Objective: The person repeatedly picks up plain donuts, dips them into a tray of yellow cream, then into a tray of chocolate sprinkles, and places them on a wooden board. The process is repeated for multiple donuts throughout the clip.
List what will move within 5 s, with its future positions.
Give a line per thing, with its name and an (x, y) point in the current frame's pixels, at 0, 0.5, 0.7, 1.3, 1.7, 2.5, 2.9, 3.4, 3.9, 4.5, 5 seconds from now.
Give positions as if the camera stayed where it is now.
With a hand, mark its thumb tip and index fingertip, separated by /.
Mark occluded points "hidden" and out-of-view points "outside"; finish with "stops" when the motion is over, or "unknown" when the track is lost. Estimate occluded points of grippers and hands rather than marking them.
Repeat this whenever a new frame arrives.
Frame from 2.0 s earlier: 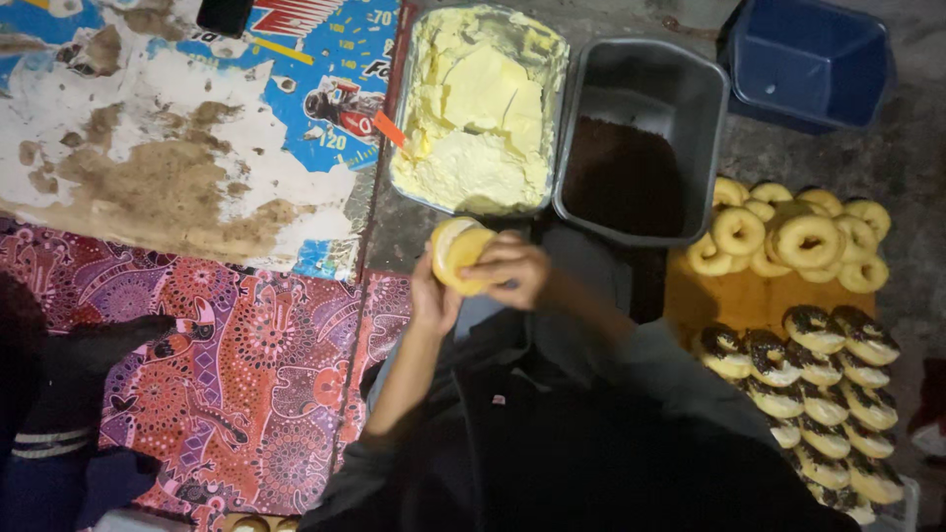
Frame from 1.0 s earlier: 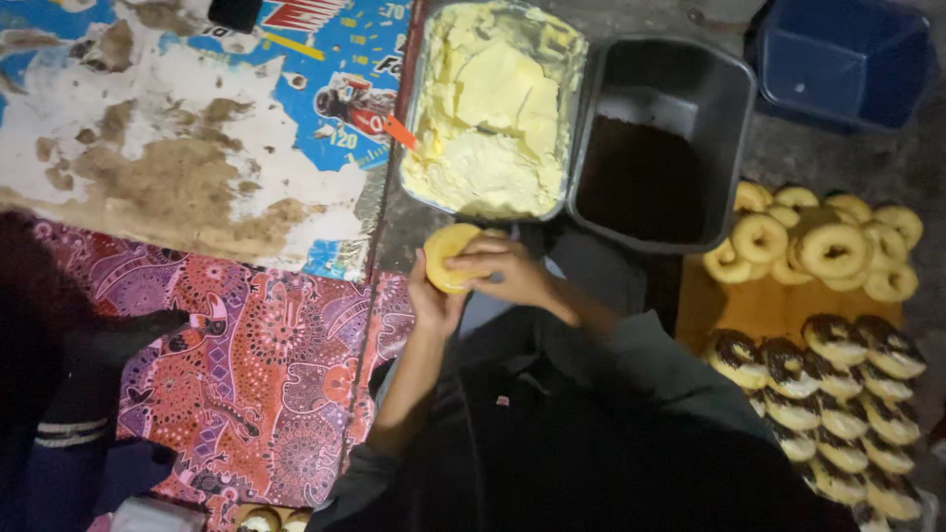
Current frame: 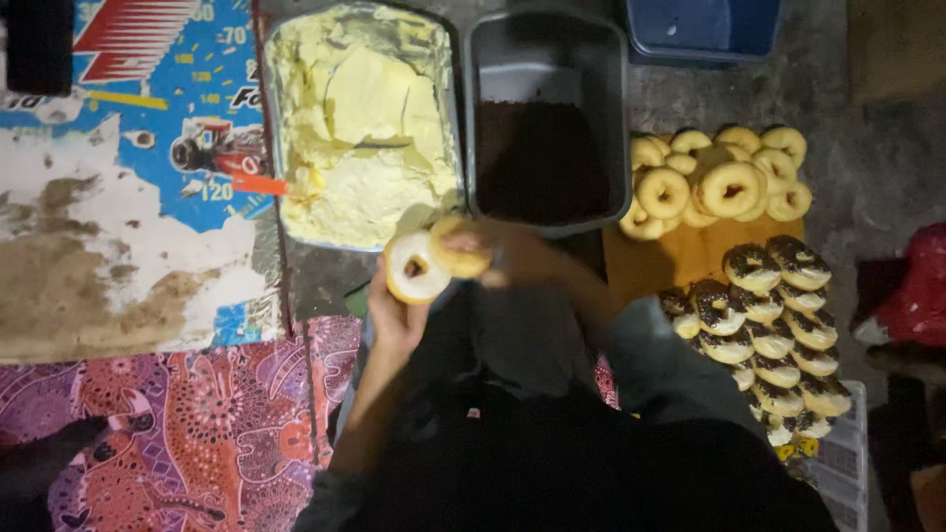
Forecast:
ring donut: (460, 247) (537, 181) (618, 227) (676, 288) stops
ring donut: (417, 267) (440, 287) (437, 287) (440, 290) (498, 279) (672, 241) (716, 270) (725, 283) stops
left hand: (378, 260)/(409, 241) (411, 282)/(436, 272) (422, 287)/(433, 275) (408, 284)/(439, 272) (444, 270)/(471, 268) (426, 272)/(450, 262) (427, 271)/(453, 260) (431, 275)/(456, 261) (431, 279)/(455, 264) (434, 279)/(457, 262) (426, 293)/(452, 274)
right hand: (476, 251)/(461, 232) (554, 186)/(544, 178) (657, 218)/(644, 203) (695, 300)/(694, 300) (518, 248)/(496, 240) (709, 238)/(695, 238) (750, 279)/(754, 271) (687, 321)/(708, 303) (660, 314)/(707, 292) (667, 311)/(726, 293) (803, 192)/(802, 208)

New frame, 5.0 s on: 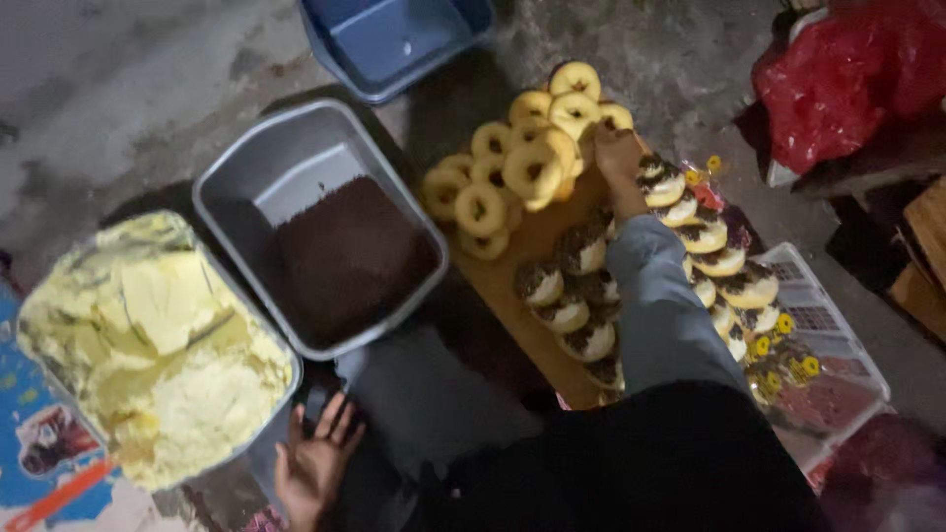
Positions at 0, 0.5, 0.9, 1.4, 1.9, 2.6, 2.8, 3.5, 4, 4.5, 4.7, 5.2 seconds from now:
ring donut: (573, 115) (606, 122) (567, 99) (492, 213) (332, 419) (183, 422) (176, 482) (177, 496) (274, 292) (358, 278) (474, 246) (632, 176)
ring donut: (575, 83) (575, 83) (584, 75) (542, 168) (282, 474) (212, 511) (211, 504) (174, 521) (211, 459) (269, 427) (306, 410) (371, 384)
left hand: (277, 446)/(299, 406) (278, 438)/(303, 401) (287, 434)/(313, 397) (298, 420)/(319, 386) (292, 440)/(305, 404) (211, 491)/(231, 452) (215, 480)/(228, 445) (197, 473)/(212, 436) (217, 447)/(234, 409) (261, 422)/(284, 388) (290, 409)/(319, 373) (337, 391)/(365, 354)
right hand: (597, 119)/(611, 130) (614, 108)/(636, 104) (569, 94)/(592, 76) (489, 224)/(497, 196) (342, 406)/(331, 373) (232, 423)/(199, 428) (243, 438)/(207, 445) (247, 438)/(204, 444) (305, 298)/(291, 278) (394, 248)/(380, 241) (517, 252)/(509, 238) (649, 162)/(664, 153)

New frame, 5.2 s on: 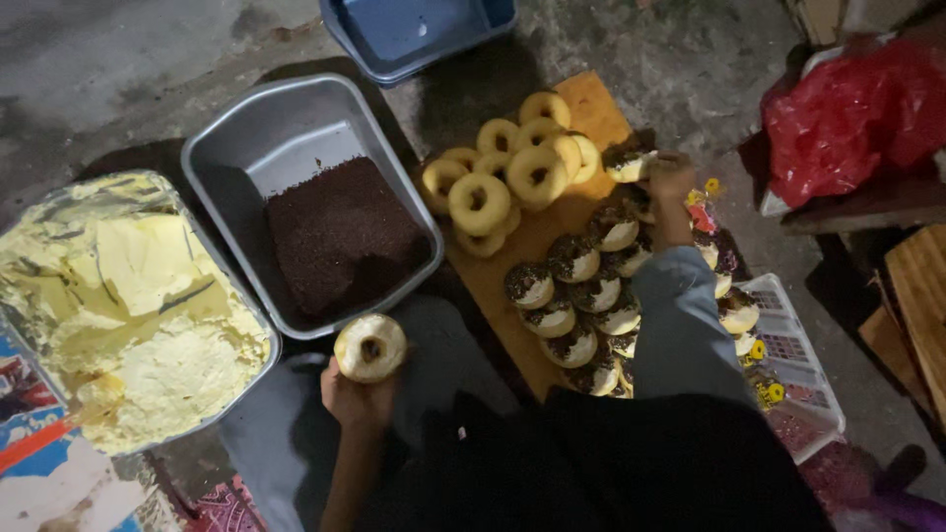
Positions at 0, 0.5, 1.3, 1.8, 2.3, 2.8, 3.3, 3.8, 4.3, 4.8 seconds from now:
ring donut: (631, 163) (605, 166) stops
ring donut: (370, 349) (390, 349) (417, 244) (605, 132) (608, 136) (603, 138) (595, 133) stops
ring donut: (537, 174) (537, 174) (537, 174) (537, 174) (537, 174) (537, 174) (524, 182) (527, 218) (451, 321) outside
ring donut: hidden hidden hidden (553, 158) (553, 158) (553, 158) (554, 157) (514, 192) (459, 240) (264, 392)
left hand: (330, 358)/(360, 323) (358, 328)/(382, 317) (283, 367)/(301, 349) (262, 376)/(277, 361) (266, 376)/(281, 360) (263, 378)/(280, 364) (256, 386)/(271, 365) (251, 407)/(263, 384) (280, 402)/(303, 371) (247, 411)/(219, 383)
right hand: (647, 151)/(662, 143) (421, 300)/(409, 298) (455, 227)/(445, 217) (629, 125)/(638, 119) (609, 180)/(644, 119) (597, 159)/(640, 105) (563, 170)/(563, 143) (527, 211)/(532, 183) (485, 234)/(483, 214) (276, 379)/(261, 353)

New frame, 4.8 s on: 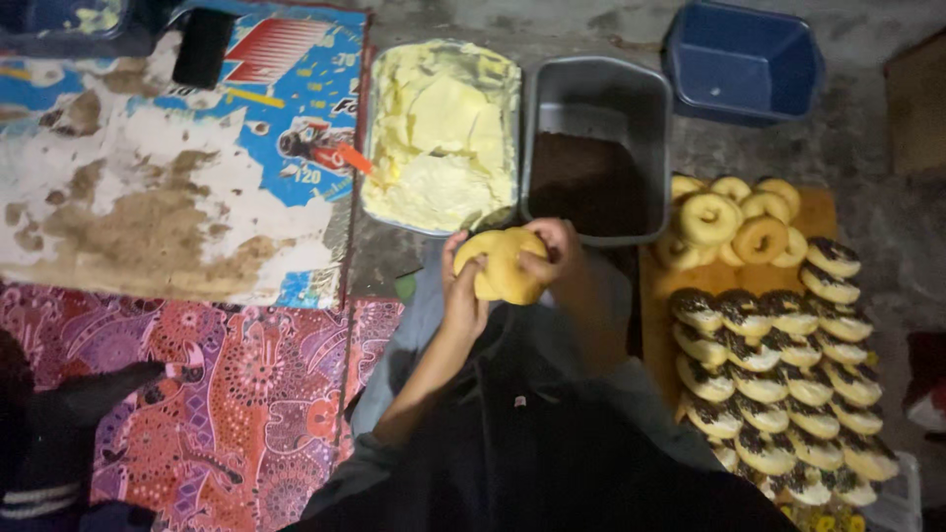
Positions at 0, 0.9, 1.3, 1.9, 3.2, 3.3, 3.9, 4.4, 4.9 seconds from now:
ring donut: (517, 265) (444, 187) (440, 193) (477, 232) (591, 196) (639, 221) (858, 263) (831, 219) (831, 219)
ring donut: (479, 263) (418, 261) (424, 258) (440, 261) (472, 259) (491, 260) (547, 276) (546, 272) (558, 234)
left hand: (475, 261)/(465, 234) (384, 262)/(411, 249) (391, 259)/(414, 244) (411, 253)/(440, 239) (442, 250)/(470, 241) (460, 251)/(489, 244) (520, 260)/(546, 259) (519, 263)/(540, 260) (510, 238)/(519, 242)
right hand: (526, 246)/(533, 222) (446, 223)/(436, 204) (435, 231)/(424, 209) (472, 277)/(459, 245) (616, 214)/(607, 204) (661, 251)/(654, 238) (856, 298)/(868, 289) (837, 264)/(852, 263) (579, 220)/(570, 225)

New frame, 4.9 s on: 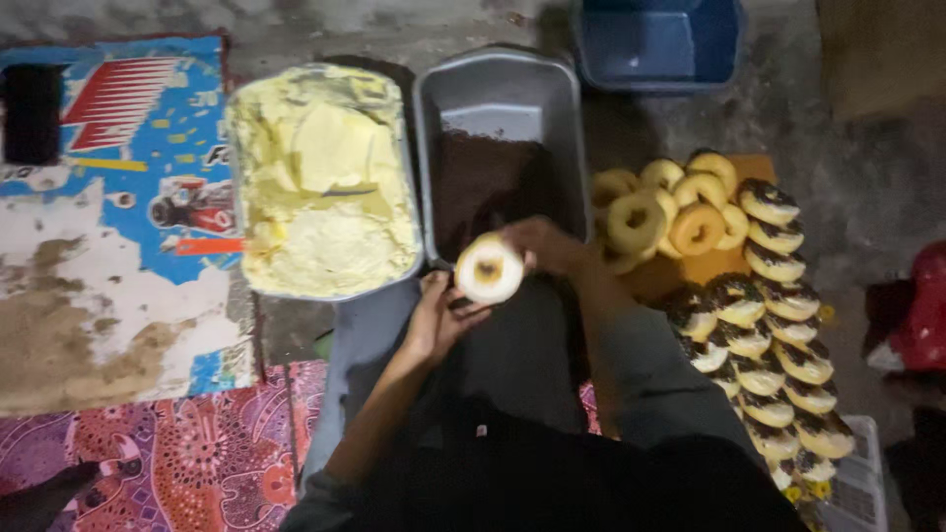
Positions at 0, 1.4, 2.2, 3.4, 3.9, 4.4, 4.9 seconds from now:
ring donut: (489, 269) (792, 174) (754, 169) stops
golden-brown ring donut: (698, 229) (698, 229) (698, 229) (486, 285) (368, 252) (358, 254) (328, 324)
ring donut: (699, 194) (699, 194) (699, 194) (483, 311) (347, 340) (347, 323) (341, 333)
left hand: (439, 280)/(451, 279) (433, 292)/(453, 287) (436, 293)/(455, 288) (440, 311)/(480, 291) (307, 348)/(335, 323) (311, 340)/(332, 313) (308, 331)/(337, 304)
right hand: (513, 238)/(505, 243) (820, 181)/(827, 180) (741, 232)/(794, 187) (489, 315)/(513, 286) (369, 278)/(358, 257) (356, 294)/(340, 275) (358, 334)/(332, 318)

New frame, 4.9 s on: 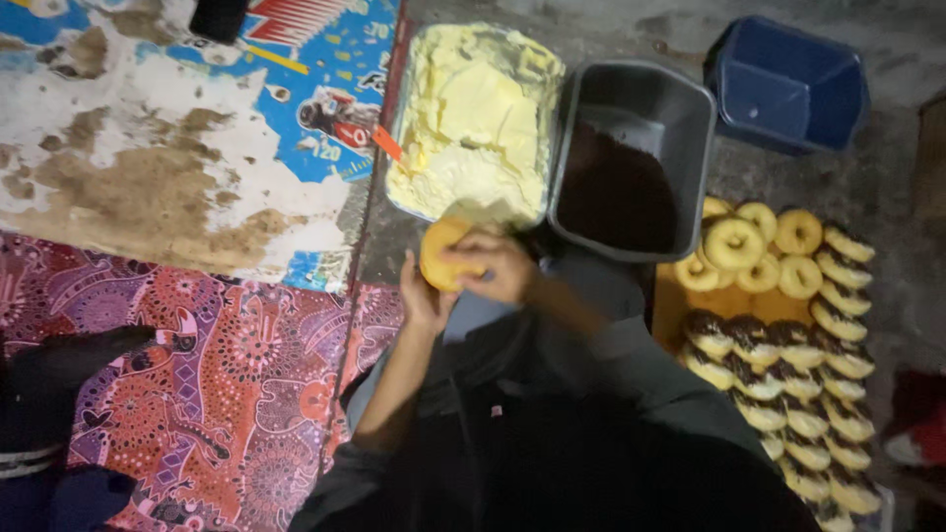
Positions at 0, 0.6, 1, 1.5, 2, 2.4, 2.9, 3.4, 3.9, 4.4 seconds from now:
golden-brown ring donut: (448, 251) (601, 186) (611, 219) (813, 336) (805, 318) stops
ring donut: (439, 270) (479, 250) (489, 254) (520, 266) (525, 270) (577, 270) (595, 197) (835, 314) (775, 304) (783, 304)
left hand: (415, 257)/(446, 242) (439, 256)/(468, 242) (450, 247)/(481, 237) (482, 259)/(506, 245) (487, 259)/(512, 253) (520, 258)/(537, 266) (449, 254)/(468, 257) (472, 249)/(494, 251) (482, 257)/(502, 257) (486, 263)/(504, 265)
right hand: (474, 268)/(460, 245) (584, 200)/(588, 177) (625, 222)/(616, 216) (826, 354)/(832, 350) (811, 338)/(820, 332) (594, 271)/(577, 250) (578, 221)/(582, 210) (820, 347)/(832, 334) (766, 328)/(772, 326) (783, 264)/(796, 252)

